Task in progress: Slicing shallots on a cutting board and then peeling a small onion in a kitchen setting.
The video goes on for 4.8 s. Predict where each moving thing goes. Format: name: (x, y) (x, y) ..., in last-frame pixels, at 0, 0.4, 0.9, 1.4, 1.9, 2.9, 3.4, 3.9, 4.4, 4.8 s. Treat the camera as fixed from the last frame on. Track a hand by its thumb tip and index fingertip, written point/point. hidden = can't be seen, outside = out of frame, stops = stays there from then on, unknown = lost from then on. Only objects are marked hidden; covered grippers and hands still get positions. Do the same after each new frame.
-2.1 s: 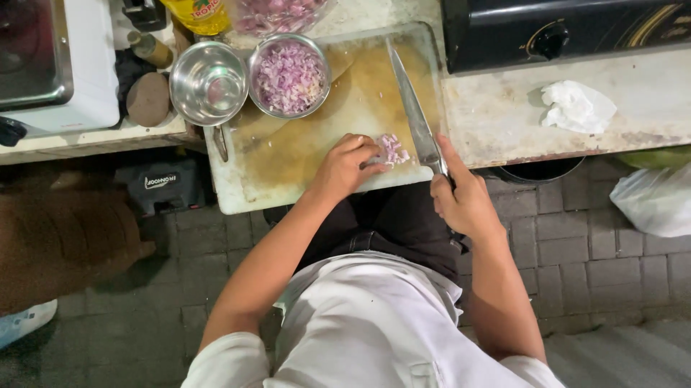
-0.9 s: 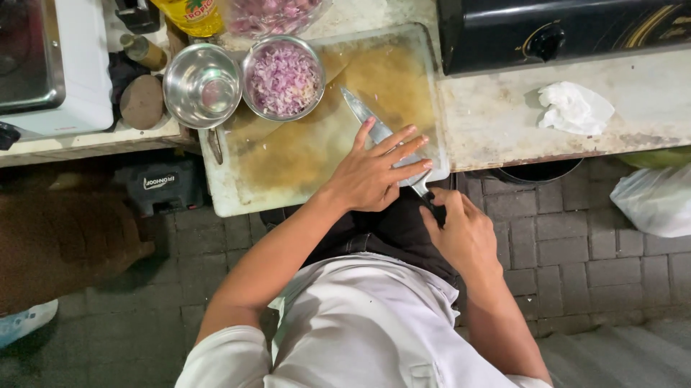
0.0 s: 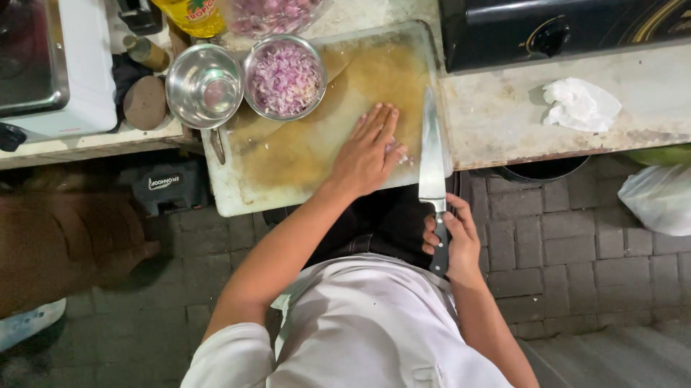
chef's knife with black handle: (433, 178) (394, 186) (367, 158) (367, 185) (334, 156) (328, 158) (332, 163) (343, 155) (332, 166) (335, 165)
small pile of chopped shallot: (399, 154) (381, 144) (352, 129) hidden hidden hidden hidden hidden hidden hidden
left hand: (404, 150)/(395, 111) (422, 133)/(389, 94) (377, 111)/(336, 75) (193, 42)/outside (159, 62)/outside (148, 72)/outside (145, 93)/(204, 26) (141, 116)/(196, 43) (151, 112)/(241, 52) (188, 118)/(237, 60)
right hand: (447, 216)/(446, 198) (401, 198)/(401, 185) (376, 202)/(376, 182) (390, 227)/(384, 205) (358, 191)/(353, 174) (358, 197)/(349, 179) (361, 200)/(352, 181) (368, 193)/(360, 174) (364, 203)/(355, 185) (362, 196)/(353, 177)

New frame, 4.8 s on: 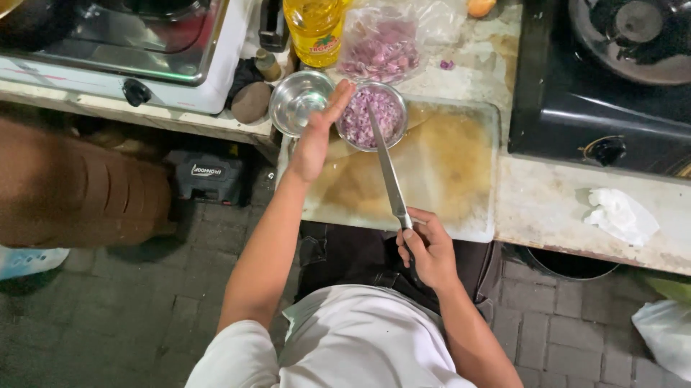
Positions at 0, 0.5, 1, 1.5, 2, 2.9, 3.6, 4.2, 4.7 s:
chef's knife with black handle: (394, 196) (445, 230) (477, 240) (473, 234) (505, 243) (442, 194) (432, 186) (429, 181) (426, 179)
peeled shallot: (447, 65) (447, 65) (448, 96) (450, 130) (451, 168) (436, 195) (430, 191) (425, 191) (422, 193)
left hand: (309, 119)/(353, 88) (367, 96)/(359, 106) (431, 65)/(440, 72) (415, 67)/(425, 70) (453, 171)/(456, 166) (434, 193)/(432, 200) (428, 190)/(424, 200) (423, 189)/(421, 199) (420, 194)/(415, 203)
right hand: (410, 231)/(406, 211) (458, 279)/(461, 258) (471, 282)/(479, 261) (469, 277)/(476, 255) (487, 263)/(512, 235) (452, 236)/(451, 203) (443, 227)/(441, 189) (441, 224)/(438, 185) (437, 218)/(435, 185)

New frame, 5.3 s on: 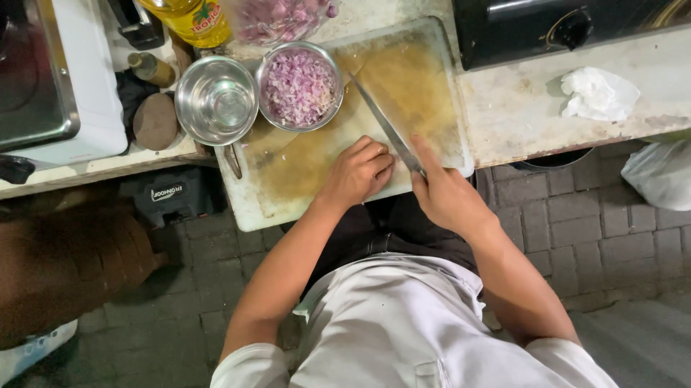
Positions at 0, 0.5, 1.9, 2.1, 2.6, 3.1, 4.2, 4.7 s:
chef's knife with black handle: (401, 148) (411, 155) (454, 206) (447, 208) (434, 197) (432, 203) (433, 211) (432, 211)
peeled shallot: (407, 159) (421, 160) (409, 156) (407, 156) (409, 160) stops
left hand: (393, 161)/(390, 164) (421, 182)/(423, 165) (409, 163)/(409, 150) (411, 161)/(410, 145) (410, 161)/(412, 153) (413, 161)/(417, 154) (411, 161)/(408, 160) (418, 165)/(414, 161)
right hand: (418, 178)/(412, 137) (439, 194)/(447, 180) (469, 241)/(468, 222) (465, 241)/(462, 220) (449, 230)/(447, 208) (447, 235)/(444, 213) (450, 244)/(447, 223) (446, 245)/(445, 226)

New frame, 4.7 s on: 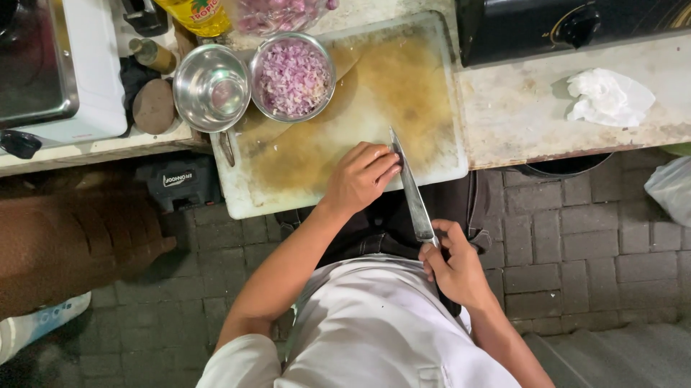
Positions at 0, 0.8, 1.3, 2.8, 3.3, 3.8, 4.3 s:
chef's knife with black handle: (418, 211) (428, 205) (424, 208) (419, 203) (415, 193) (398, 176) (394, 167)
peeled shallot: (396, 161) (390, 159) (390, 157) (387, 160) (384, 159) stops
left hand: (401, 163)/(398, 158) (390, 166)/(387, 158) (394, 165)/(389, 164) (391, 167)/(388, 162) (389, 162)/(385, 164) (384, 157)/(385, 159) (378, 159)/(378, 163)
right hand: (430, 246)/(431, 228) (439, 242)/(441, 220) (436, 248)/(437, 225) (431, 238)/(431, 215) (429, 232)/(427, 205) (418, 221)/(408, 191) (412, 200)/(402, 175)

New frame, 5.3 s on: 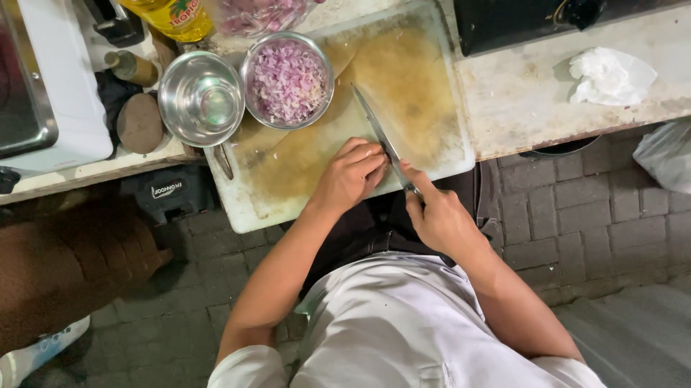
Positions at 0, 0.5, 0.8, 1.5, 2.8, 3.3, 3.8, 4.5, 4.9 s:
chef's knife with black handle: (395, 161) (395, 168) (393, 158) (390, 161) (426, 146) (420, 151) (421, 161) (396, 125) (358, 113)
left hand: (386, 156)/(380, 167) (383, 158)/(381, 166) (383, 162)/(382, 165) (379, 163)/(380, 166) (390, 160)/(395, 157) (389, 193)/(380, 185) (375, 200)/(373, 204) (283, 78)/(283, 98) (281, 76)/(273, 92)
right hand: (413, 199)/(403, 177) (415, 201)/(402, 177) (412, 182)/(396, 159) (405, 191)/(393, 171) (444, 195)/(455, 176) (439, 198)/(455, 180) (438, 209)/(455, 190) (426, 176)/(435, 155) (398, 160)/(401, 138)

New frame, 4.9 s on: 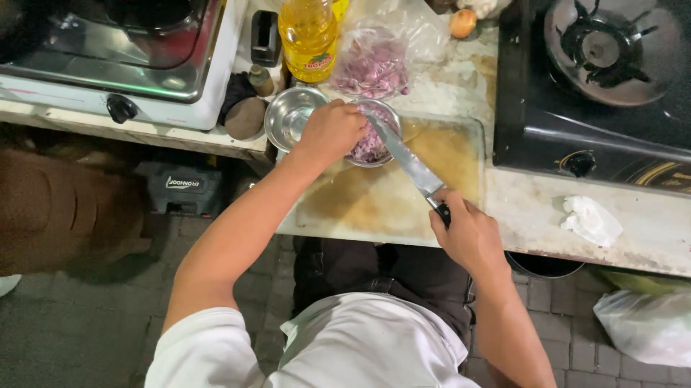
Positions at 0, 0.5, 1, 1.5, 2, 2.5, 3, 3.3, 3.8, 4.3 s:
chef's knife with black handle: (416, 170) (406, 173) (497, 231) (470, 263) (458, 245) (442, 229) (411, 197) (475, 211) (482, 241) (468, 218)
left hand: (365, 126)/(353, 134) (414, 194)/(426, 170) (367, 138)/(381, 128) (407, 202)/(417, 201) (408, 234)/(402, 237) (400, 201)/(401, 204) (380, 150)/(400, 138) (390, 118)/(379, 118) (397, 90)/(403, 97) (436, 204)/(439, 208)
right hand: (434, 215)/(442, 200) (421, 210)/(433, 210) (507, 282)/(519, 268) (483, 295)/(483, 278) (474, 281)/(471, 261) (460, 267)/(457, 246) (434, 224)/(426, 207) (483, 247)/(484, 231) (487, 274)/(489, 260) (478, 255)/(480, 228)

